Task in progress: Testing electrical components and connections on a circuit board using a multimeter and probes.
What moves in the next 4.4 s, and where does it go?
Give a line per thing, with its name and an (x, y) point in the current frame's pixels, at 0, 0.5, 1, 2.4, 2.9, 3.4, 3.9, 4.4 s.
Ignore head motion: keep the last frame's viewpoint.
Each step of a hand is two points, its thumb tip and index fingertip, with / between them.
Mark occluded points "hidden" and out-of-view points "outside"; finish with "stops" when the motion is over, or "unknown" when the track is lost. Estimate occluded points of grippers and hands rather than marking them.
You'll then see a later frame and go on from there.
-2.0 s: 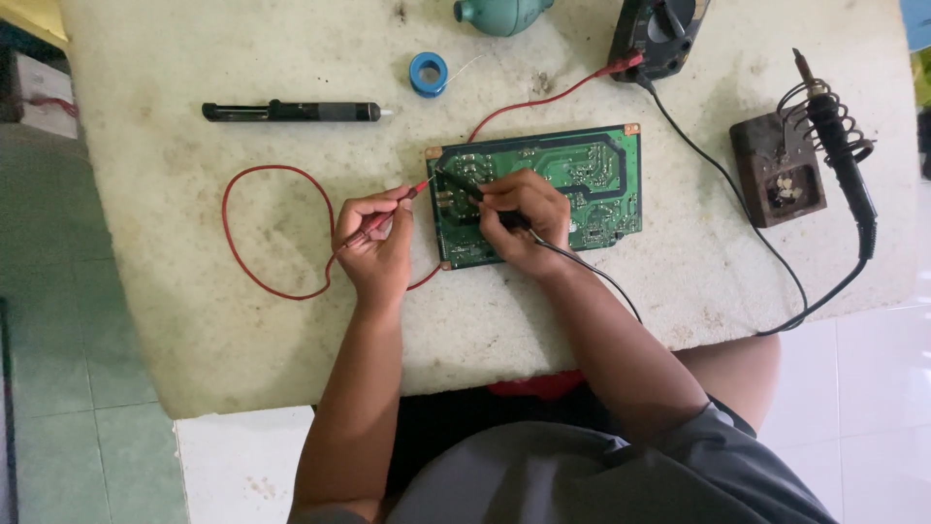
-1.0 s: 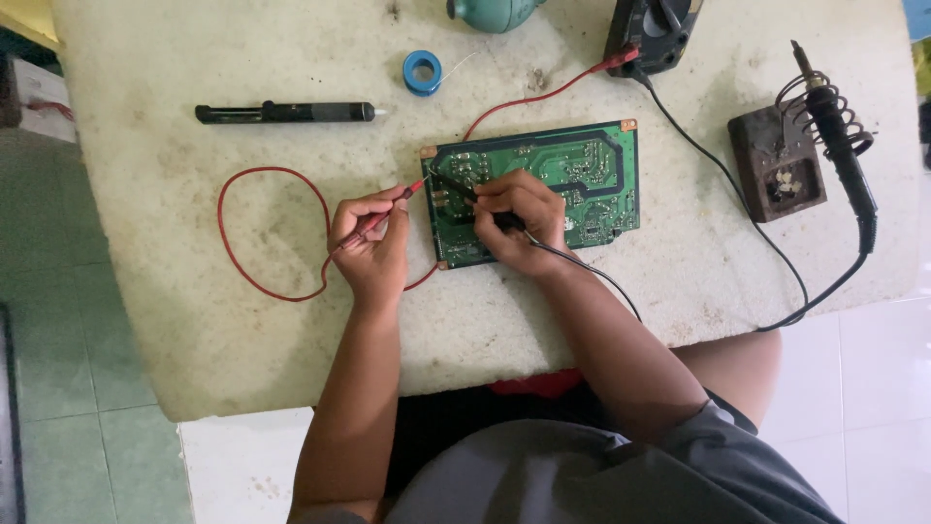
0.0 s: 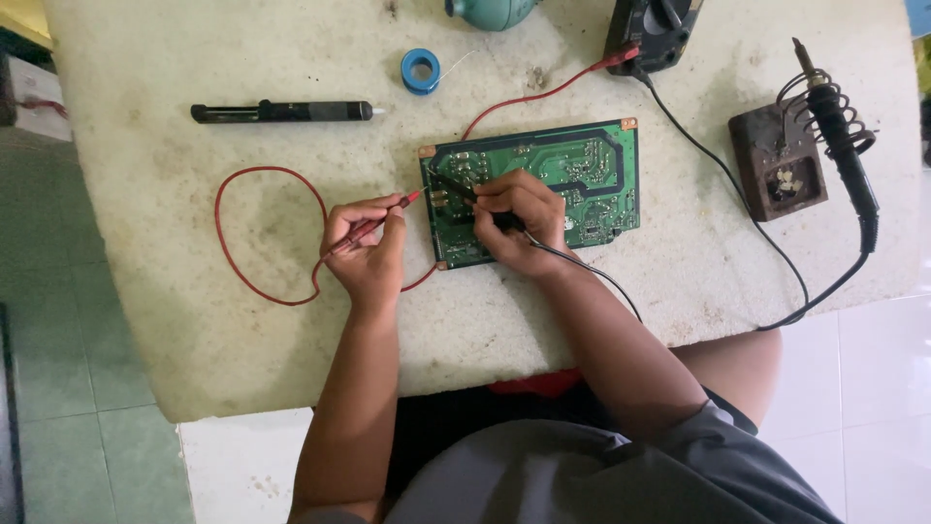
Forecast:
black multimeter probe: (476, 198) (476, 198) (475, 200) (475, 201) (498, 201) (547, 203) (559, 203) (620, 265)
right hand: (477, 202)/(479, 209) (476, 203)/(479, 210) (475, 205)/(479, 210) (473, 205)/(477, 210) (493, 203)/(503, 208) (546, 199)/(555, 212) (553, 203)/(566, 213) (631, 271)/(641, 271)

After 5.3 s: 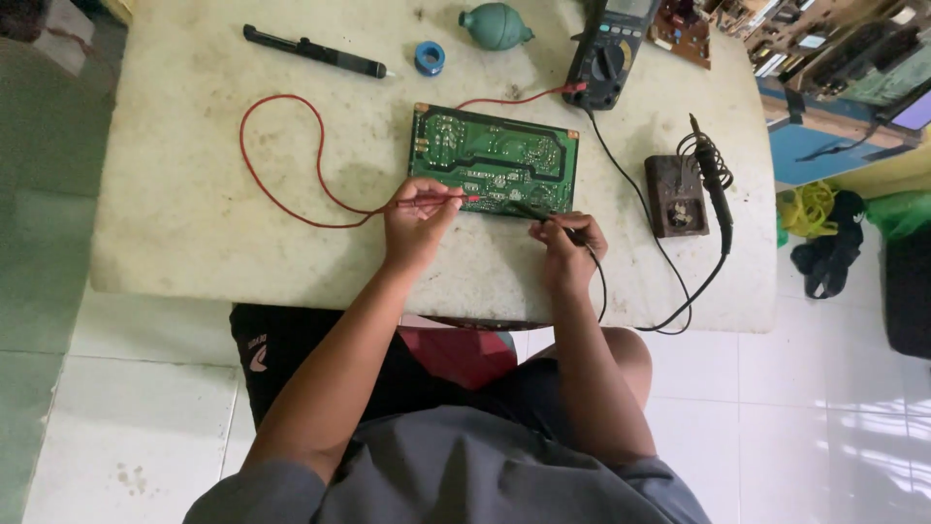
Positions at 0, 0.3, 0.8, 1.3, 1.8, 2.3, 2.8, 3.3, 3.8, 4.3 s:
red multimeter probe: (438, 201) (438, 207) (466, 188) stops
black multimeter probe: (544, 218) (552, 212) (566, 216) (551, 213) stops
left hand: (460, 200)/(446, 193) (462, 205)/(451, 202) (490, 190)/(484, 184) (487, 188)/(482, 185) (488, 191)/(484, 186) stops
right hand: (546, 226)/(558, 229) (550, 214)/(563, 215) (567, 218)/(581, 229) (551, 219)/(564, 228) stops

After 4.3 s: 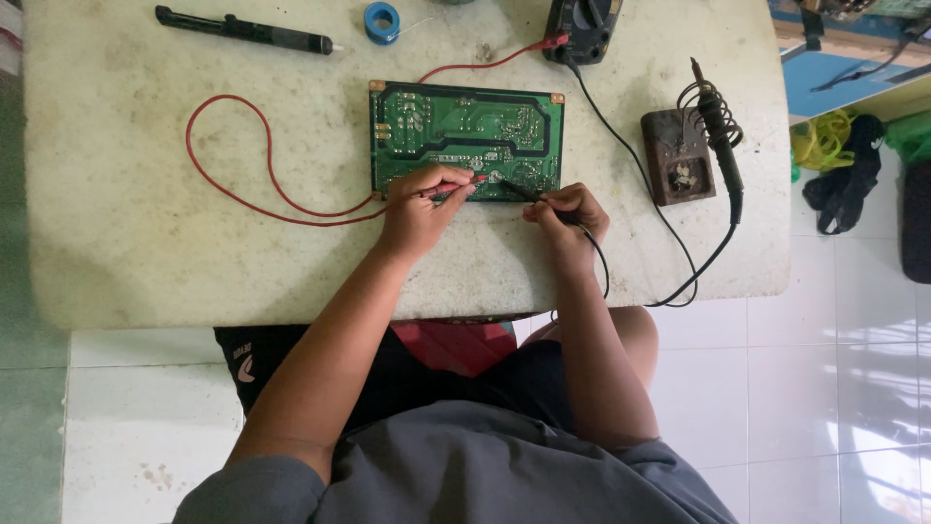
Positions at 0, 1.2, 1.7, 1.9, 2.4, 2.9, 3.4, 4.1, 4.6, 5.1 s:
red multimeter probe: (445, 188) (445, 188) (446, 191) (449, 191) (492, 182) (495, 182) (495, 182) (495, 181) (494, 181) (487, 179)
black multimeter probe: (540, 201) (579, 206) (598, 184) (598, 184) (595, 187) (595, 189) (594, 189) (592, 189) (602, 190) (601, 190)
left hand: (474, 183)/(470, 183) (470, 185)/(466, 182) (471, 188)/(464, 182) (478, 188)/(471, 186) (518, 181)/(513, 177) (520, 179)/(517, 178) (518, 180)/(517, 179) (518, 180)/(518, 177) (518, 179)/(518, 179) (513, 174)/(507, 172)
right hand: (538, 204)/(548, 211) (593, 216)/(595, 209) (598, 187)/(613, 192) (598, 186)/(613, 191) (588, 189)/(606, 195) (585, 189)/(600, 197) (584, 190)/(599, 197) (584, 189)/(599, 198) (601, 192)/(617, 204) (600, 191)/(614, 203)

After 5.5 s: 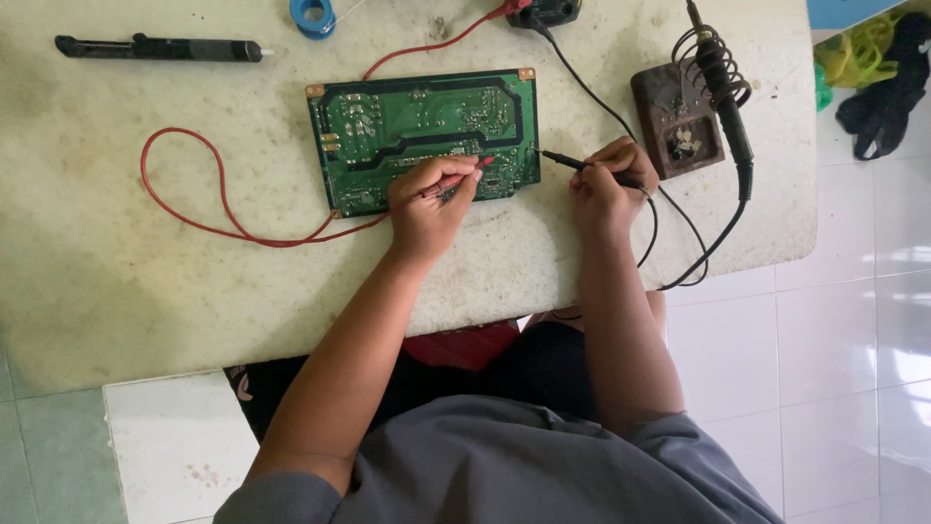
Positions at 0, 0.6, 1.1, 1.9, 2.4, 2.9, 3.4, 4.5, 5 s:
red multimeter probe: (452, 179) (453, 179) (452, 180) (452, 181) (431, 174) stops
black multimeter probe: (588, 167) (587, 168) (590, 171) (582, 180) (583, 180) (582, 179) (582, 179) (580, 185) (569, 188)
left hand: (481, 171)/(476, 172) (481, 170)/(475, 172) (480, 170)/(474, 172) (481, 171)/(475, 171) (456, 159)/(451, 166) stops
right hand: (587, 169)/(606, 181) (587, 169)/(604, 181) (590, 174)/(608, 184) (577, 182)/(597, 190) (578, 181)/(598, 190) (576, 182)/(597, 191) (578, 181)/(595, 189) (572, 189)/(590, 194) (560, 187)/(574, 194)

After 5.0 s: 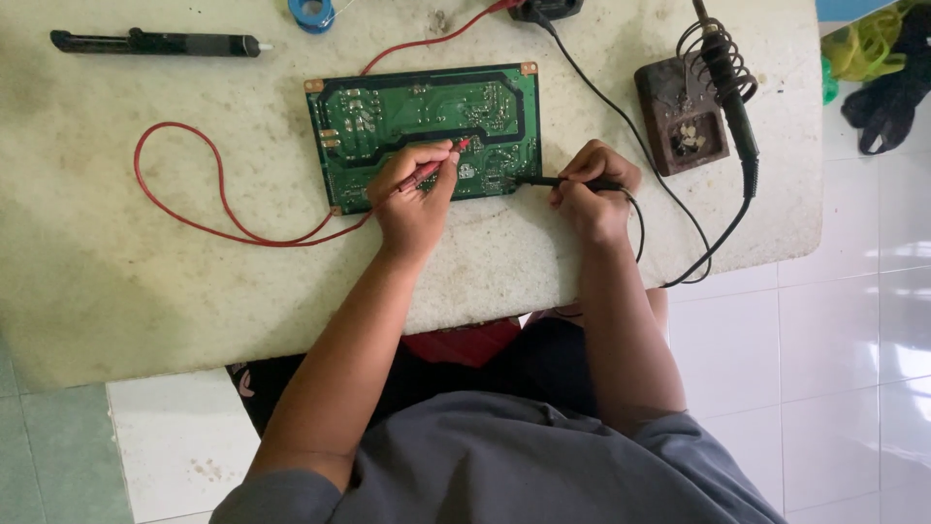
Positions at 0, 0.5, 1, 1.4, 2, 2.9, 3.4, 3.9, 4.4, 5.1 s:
red multimeter probe: (431, 167) (444, 188) (454, 194) (454, 193) (453, 194) (453, 193) (452, 192) (453, 193) (453, 192) (435, 183)
left hand: (455, 153)/(449, 157) (477, 178)/(467, 183) (480, 191)/(479, 192) (479, 190)/(480, 192) (479, 190)/(478, 193) (478, 189)/(477, 192) (479, 190)/(478, 193) (478, 187)/(478, 194) (479, 190)/(478, 193) (459, 175)/(453, 176)

